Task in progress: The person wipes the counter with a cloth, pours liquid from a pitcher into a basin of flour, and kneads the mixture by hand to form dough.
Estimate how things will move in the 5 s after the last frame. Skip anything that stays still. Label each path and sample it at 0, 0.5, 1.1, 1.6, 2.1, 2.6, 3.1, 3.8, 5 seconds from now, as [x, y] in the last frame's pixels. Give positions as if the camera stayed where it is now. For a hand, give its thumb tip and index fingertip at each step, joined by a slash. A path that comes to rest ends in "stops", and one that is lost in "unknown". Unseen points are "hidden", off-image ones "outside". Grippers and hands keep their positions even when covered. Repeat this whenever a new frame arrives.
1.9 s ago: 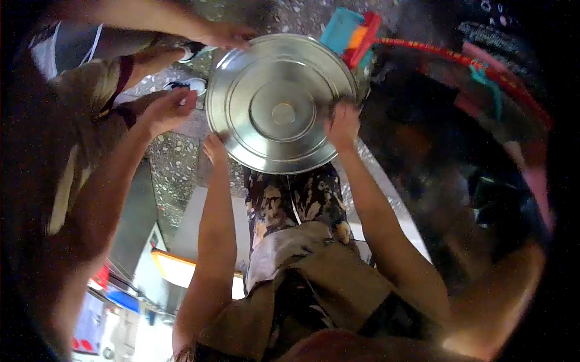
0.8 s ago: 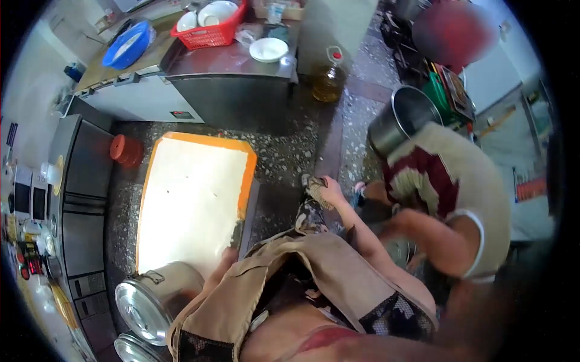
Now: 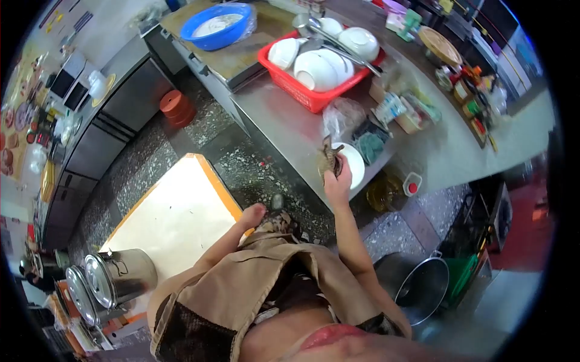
brown cloth: [328, 159] [296, 123] hidden hidden hidden [303, 120] stops
left hand: [265, 212]/[264, 209] [226, 140]/[226, 141] [173, 108]/[174, 110] [152, 63]/[154, 63] [182, 26]/[184, 24] [212, 10]/[215, 6] [218, 8]/[223, 5] [218, 9]/[223, 6] [218, 8]/[219, 12]
right hand: [330, 171]/[333, 155] [284, 117]/[289, 105] [214, 24]/[213, 22] [217, 29]/[223, 26] [212, 32]/[220, 25] [227, 31]/[238, 36] [246, 31]/[246, 38] [207, 31]/[218, 26] [242, 23]/[240, 25]

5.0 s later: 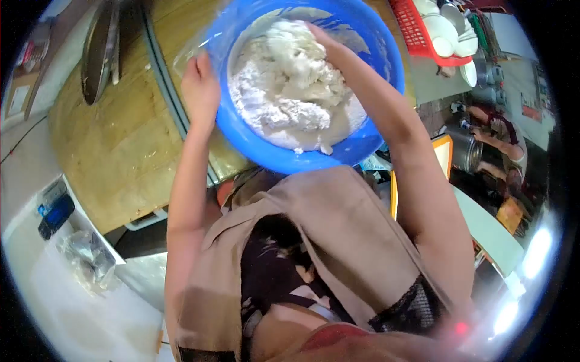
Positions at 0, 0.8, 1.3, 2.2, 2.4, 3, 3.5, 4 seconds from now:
blue plastic basin: [304, 80] [307, 97] [307, 79] stops
white flour dough: [292, 85] [293, 112] [298, 91] [290, 92] [290, 92] [290, 92] [290, 92] [294, 98]
clear plastic wrap: [201, 47] [212, 62] [212, 62] [212, 62] [212, 62] [212, 62] hidden hidden
translucent plastic pitcher: hidden hidden hidden hidden hidden hidden [116, 130] [172, 139]
left hand: [205, 56]/[209, 61] [178, 114]/[177, 108] [236, 182]/[242, 171] unknown
right hand: [294, 24]/[278, 31] [257, 98]/[260, 77] [262, 87]/[272, 63] [280, 93]/[285, 59] [281, 89]/[286, 55] [279, 92]/[282, 58] [361, 68]/[357, 58] [289, 100]/[295, 84]

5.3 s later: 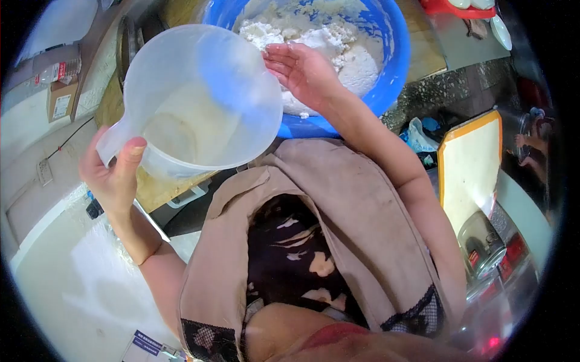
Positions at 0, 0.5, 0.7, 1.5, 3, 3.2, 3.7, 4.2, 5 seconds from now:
white flour dough: [317, 62] [317, 62] [317, 62] [317, 62] [317, 62] [317, 62] [317, 62] [317, 62] [304, 62]
translucent plastic pitcher: [199, 101] [207, 102] [207, 101] [162, 114] [211, 108] [211, 107] [143, 140] [137, 149] [137, 152]
left hand: [138, 135]/[126, 132] [154, 128]/[137, 123] [158, 130]/[140, 122] [100, 177]/[106, 165] [168, 154]/[136, 148] [167, 152]/[135, 144] [97, 215]/[103, 180] [126, 205]/[134, 194] [210, 61]/[194, 53]
right hand: [289, 45]/[269, 49] [272, 49]/[254, 55] [271, 51]/[253, 54] [321, 49]/[309, 51] [283, 49]/[265, 54] [282, 49]/[263, 54] [324, 48]/[316, 51] [230, 48]/[223, 57] outside/[333, 2]

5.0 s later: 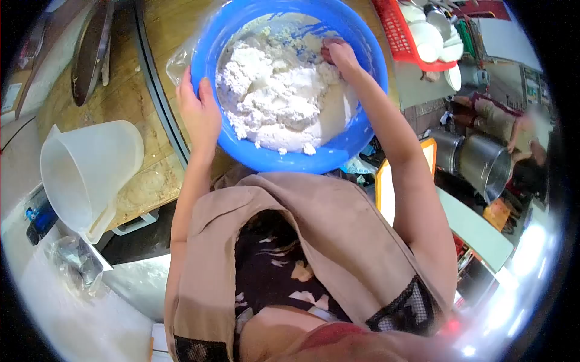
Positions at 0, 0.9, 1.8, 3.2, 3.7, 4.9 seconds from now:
blue plastic basin: [289, 81] [296, 81] [302, 82] [306, 90] [303, 86] [311, 92]
white flour dough: [281, 95] [273, 113] [285, 103] [280, 110] [289, 110] [286, 112]
left hand: [206, 82]/[187, 67] [211, 49]/[202, 34] [212, 72]/[210, 62] [219, 57]/[219, 49] [216, 66]/[218, 59] [213, 67]/[215, 61]
right hand: [324, 39]/[322, 42] [296, 141]/[282, 107] [293, 44]/[296, 41] [298, 114]/[275, 94] [335, 83]/[332, 63] [288, 108]/[282, 97]

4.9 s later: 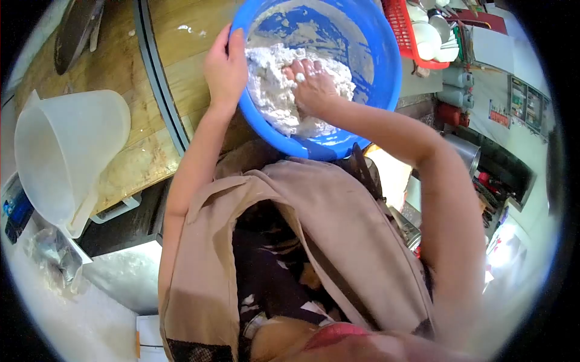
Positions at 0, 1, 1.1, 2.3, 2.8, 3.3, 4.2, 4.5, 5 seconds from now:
blue plastic basin: [315, 72] [320, 59] [322, 66] [322, 57] [324, 60] [327, 69] [328, 54] [329, 47] [327, 61]
white flour dough: [295, 89] [291, 79] [293, 82] [292, 73] [299, 78] [300, 82] [293, 74] [296, 63] [300, 75]
left hand: [236, 30]/[234, 25] [236, 30]/[229, 30] [240, 29]/[233, 27] [231, 47]/[231, 42] [237, 29]/[232, 24] [247, 29]/[245, 26] [239, 22]/[249, 27] [242, 13]/[247, 21] [246, 14]/[256, 25]
right hand: [298, 85]/[292, 73] [254, 35]/[251, 35] [266, 54]/[260, 45] [310, 13]/[301, 10] [268, 71]/[259, 49] [333, 103]/[315, 75] [344, 36]/[332, 42] [290, 2]/[278, 4] [322, 107]/[316, 71]

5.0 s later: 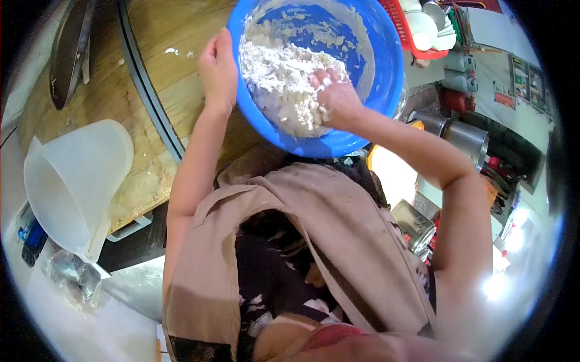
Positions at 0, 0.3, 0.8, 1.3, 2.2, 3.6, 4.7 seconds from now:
blue plastic basin: [314, 71] [318, 67] [320, 67] [319, 52] [321, 55] [319, 58] [317, 45]
left hand: [224, 33]/[237, 42] [229, 28]/[239, 40] [221, 53]/[224, 50] [229, 34]/[223, 20] [228, 28]/[227, 17] [226, 25]/[225, 16] [228, 21]/[227, 9]
right hand: [316, 117]/[307, 80] [311, 91]/[310, 77] [359, 46]/[358, 46] outside [330, 4]/[329, 8] [281, 5]/outside [248, 42]/[249, 37]

